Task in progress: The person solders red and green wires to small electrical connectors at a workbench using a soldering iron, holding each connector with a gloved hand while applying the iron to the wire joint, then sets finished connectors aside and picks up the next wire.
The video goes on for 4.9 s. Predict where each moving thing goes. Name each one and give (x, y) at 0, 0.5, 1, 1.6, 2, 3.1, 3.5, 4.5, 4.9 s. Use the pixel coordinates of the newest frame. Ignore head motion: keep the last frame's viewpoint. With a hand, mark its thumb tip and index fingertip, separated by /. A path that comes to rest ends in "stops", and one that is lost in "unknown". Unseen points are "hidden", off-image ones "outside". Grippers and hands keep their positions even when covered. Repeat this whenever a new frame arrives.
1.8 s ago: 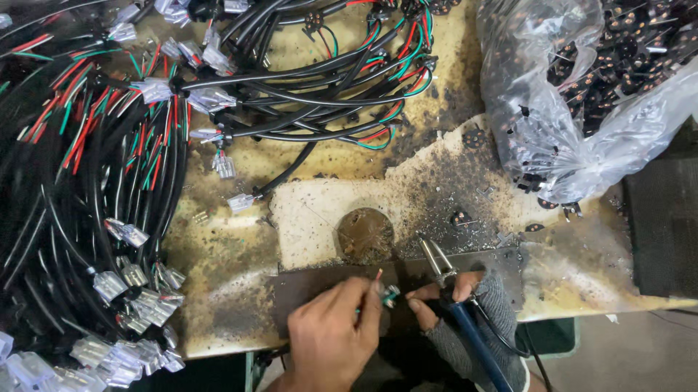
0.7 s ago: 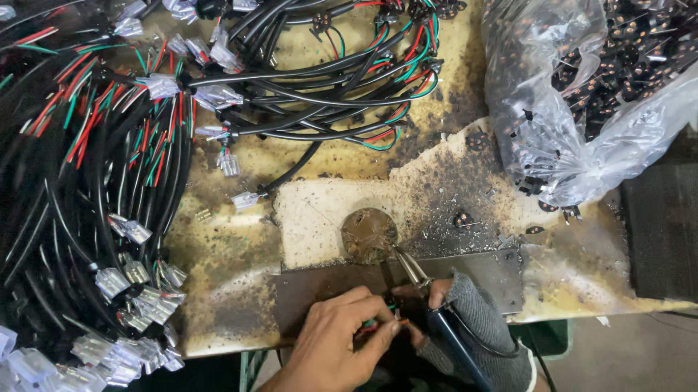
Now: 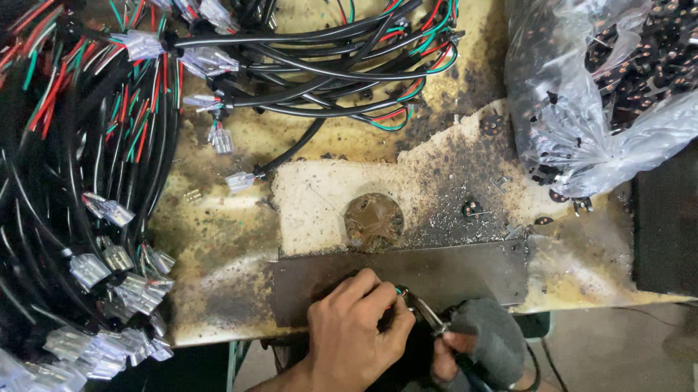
blue-handled soldering iron: (462, 359) (485, 348) (488, 351) (475, 361) (483, 353) (514, 293) (484, 295) (529, 264) (469, 310)
black cable with red and green wires: (382, 316) (385, 316) (385, 317) (386, 316) (386, 314) (383, 310) (386, 307) (392, 304) (392, 314)
small round black connector: (471, 208) (471, 208) (471, 208) (471, 208) (471, 208) (471, 208) hidden hidden (426, 292)
left hand: (403, 302)/(389, 306) (405, 303)/(391, 305) (405, 301)/(390, 307) (403, 301)/(388, 305) (404, 299)/(388, 304) (401, 293)/(388, 297) (401, 293)/(388, 298) (406, 292)/(395, 293) (404, 305)/(391, 305)
right hand: (449, 337)/(457, 325) (473, 322)/(485, 311) (467, 315)/(481, 307) (449, 345)/(459, 333) (452, 350)/(465, 331) (458, 278)/(480, 263) (492, 253)/(479, 258) (473, 257)/(521, 231) (428, 299)/(468, 288)

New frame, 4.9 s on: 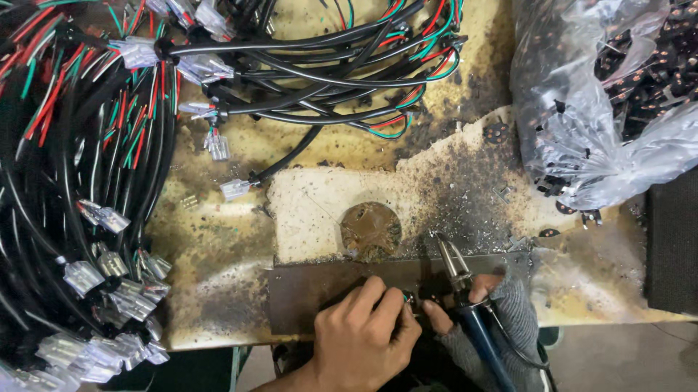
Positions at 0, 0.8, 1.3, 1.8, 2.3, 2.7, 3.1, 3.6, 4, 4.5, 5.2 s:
blue-handled soldering iron: (472, 319) (487, 306) (491, 331) (437, 306) (458, 303) (469, 301) (478, 304) (450, 309) (454, 307) (452, 311) (452, 320)
black cable with red and green wires: (393, 321) (210, 170) (250, 26) stops
black cable with red and green wires: hidden hidden hidden (36, 221) (53, 328) (80, 388) (190, 194) (339, 238) (355, 249) (340, 250) (325, 253)
small round black connector: (410, 298) (397, 105) hidden hidden hidden hidden hidden hidden hidden hidden hidden
small round black connector: (429, 299) (425, 280) (425, 280) (398, 283) (407, 281) (410, 284) stops
left hand: (405, 313)/(392, 312) (334, 205)/(322, 149) (148, 219)/(131, 227) (60, 229)/(39, 253) outside outside (184, 227)/(192, 221) (348, 274)/(365, 271) (365, 287)/(385, 285) (359, 289)/(374, 286) (347, 292)/(360, 288)
right hand: (431, 306)/(473, 297) (439, 295)/(470, 277) (470, 309)/(497, 300) (445, 277)/(434, 283) (412, 295)/(449, 278) (424, 291)/(466, 274) (452, 308)/(478, 274) (414, 309)/(443, 279) (422, 305)/(440, 278) (436, 296)/(449, 277) (418, 308)/(448, 286)

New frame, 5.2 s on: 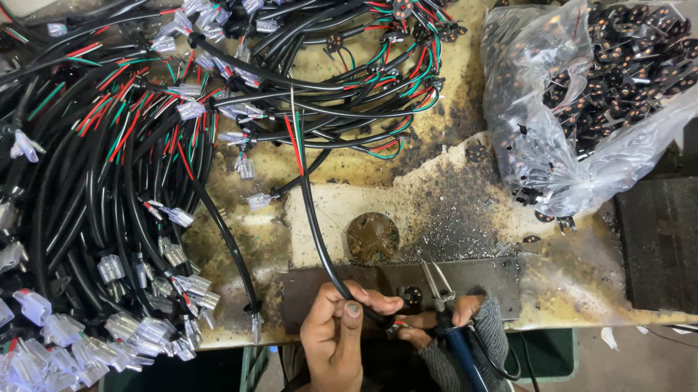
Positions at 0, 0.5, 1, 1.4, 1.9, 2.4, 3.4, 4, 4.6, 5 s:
blue-handled soldering iron: (456, 340) (473, 318) (486, 313) (479, 318) (473, 321) (474, 321) (446, 338) (484, 361) (477, 378) (469, 383)
black cable with red and green wires: (333, 272) (401, 339) (386, 329) (386, 333) (368, 336) (371, 339) (351, 309) (355, 314) (375, 338) (382, 335)
left hand: (353, 303)/(365, 301) (402, 355)/(377, 356) (410, 322)/(412, 309) (415, 320)/(404, 334) (395, 317)/(391, 307) (401, 321)/(397, 320) (381, 294)/(365, 298) (374, 286)/(364, 291) (400, 322)/(390, 317) (406, 320)/(396, 314)
right hand: (422, 328)/(450, 306) (460, 294)/(474, 283) (443, 303)/(483, 285) (433, 310)/(468, 285) (424, 306)/(468, 294) (428, 316)/(473, 298) (440, 332)/(448, 314) (465, 341)/(485, 330) (457, 358)/(468, 345) (449, 370)/(454, 361)

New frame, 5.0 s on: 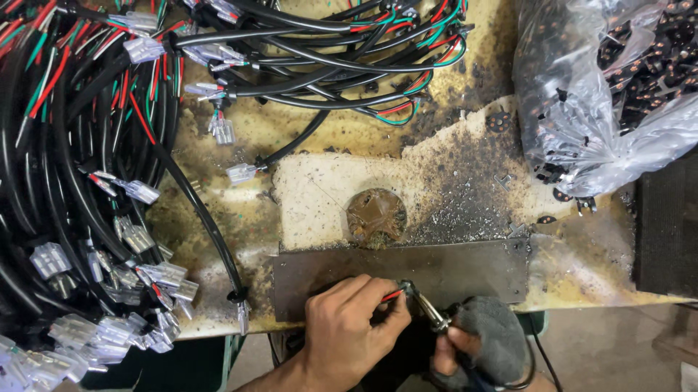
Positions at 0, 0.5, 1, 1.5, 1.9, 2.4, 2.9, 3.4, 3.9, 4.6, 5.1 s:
blue-handled soldering iron: (464, 358) (468, 360) (481, 358) (475, 366) (484, 364) (466, 346) (456, 349) (458, 306) (460, 306) (446, 317) (446, 319)
black cable with red and green wires: (377, 314) (379, 313) (381, 313) (384, 313) (383, 315) (385, 314) (385, 317) (374, 310) (372, 317) (331, 286) (335, 292)
small round black connector: (406, 287) (406, 287) (406, 287) (406, 287) (406, 287) (406, 287) hidden hidden hidden (391, 281) (390, 285)
left hand: (403, 298)/(393, 293) (404, 297)/(392, 295) (405, 295)/(392, 298) (405, 297)/(393, 298) (408, 297)/(394, 298) (406, 298)/(394, 296) (406, 298)/(394, 299) (398, 295)/(386, 286) (400, 298)/(396, 290) (365, 257)/(350, 274) (364, 261)/(348, 278)
right hand: (442, 344)/(450, 338) (436, 353)/(451, 340) (463, 332)/(476, 320) (465, 341)/(477, 351) (461, 338)/(462, 341) (436, 337)/(450, 332) (440, 359)/(426, 328) (445, 288)/(456, 282) (417, 293)/(446, 281) (404, 302)/(442, 293) (403, 305)/(442, 293)

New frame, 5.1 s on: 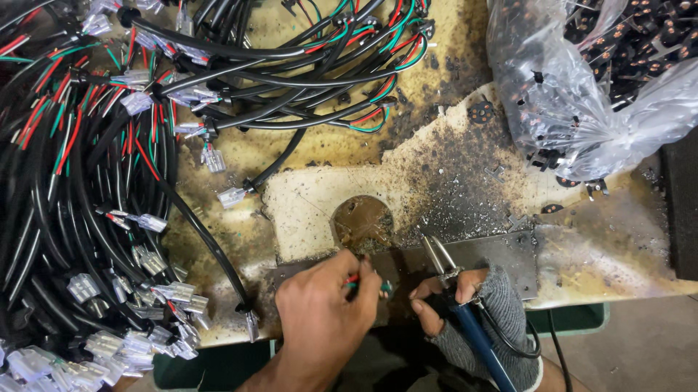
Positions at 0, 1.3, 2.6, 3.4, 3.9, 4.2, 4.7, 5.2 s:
blue-handled soldering iron: (466, 317) (458, 330) (516, 364) (529, 371) (509, 372) (525, 368) (493, 356) (581, 206)
black cable with red and green wires: (344, 296) (378, 318) (391, 325) (391, 325) (390, 324) (389, 324) (389, 325) (396, 314)
small round black connector: (386, 289) hidden (411, 292) (410, 293) (410, 292) (410, 292) (409, 296) (413, 287)
left hand: (370, 264)/(356, 282) (403, 298)/(390, 301) (412, 302)/(399, 306) (409, 303)/(397, 306) (409, 302)/(396, 305) (408, 300)/(395, 301) (406, 303)/(395, 305) (411, 293)/(401, 295)
right hand: (422, 304)/(458, 290) (436, 309)/(467, 273) (492, 318)/(498, 327) (490, 334)/(504, 348) (490, 352)/(494, 347) (488, 338)/(494, 346) (507, 309)/(473, 327) (567, 165)/(602, 159)

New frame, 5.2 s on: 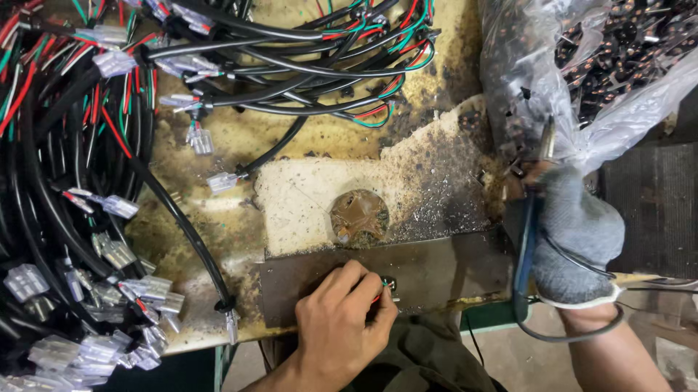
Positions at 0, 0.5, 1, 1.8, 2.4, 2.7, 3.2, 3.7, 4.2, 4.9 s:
blue-handled soldering iron: (531, 212) (550, 208) (494, 274) (473, 269) (462, 271) (492, 281) (456, 292) (450, 288) (452, 274) (467, 279)
black cable with red and green wires: (371, 311) (370, 307) (371, 304) (369, 303) (331, 320) (329, 319) (379, 305) (375, 298) (286, 169) (313, 138)
black cable with red and green wires: (178, 216) (178, 216) (178, 216) (178, 216) (178, 216) (178, 216) (178, 216) (178, 216) (178, 216) (391, 316)
small round black connector: (388, 284) (388, 279) (389, 279) (385, 277) (348, 287) (346, 289) (395, 277) (393, 271) (408, 167) (406, 78)
small round black connector: hidden (542, 183) (475, 244) (449, 241) hidden hidden hidden (413, 269) (412, 244) (402, 260)
left hand: (385, 290)/(376, 293) (386, 287)/(373, 291) (386, 288)/(375, 288) (386, 284)/(373, 289) (347, 298)/(337, 299) (345, 296)/(333, 301) (395, 284)/(384, 288) (392, 289)/(381, 287) (284, 209)/(305, 132) (360, 300)/(367, 277)
right hand: (523, 176)/(548, 173) (618, 178)/(571, 178) (485, 259)/(498, 242) (493, 217)/(477, 230) (468, 249)/(463, 254) (418, 287)/(446, 277) (414, 279)/(452, 253) (410, 273)/(447, 259) (450, 250)/(459, 250) (434, 270)/(464, 255)

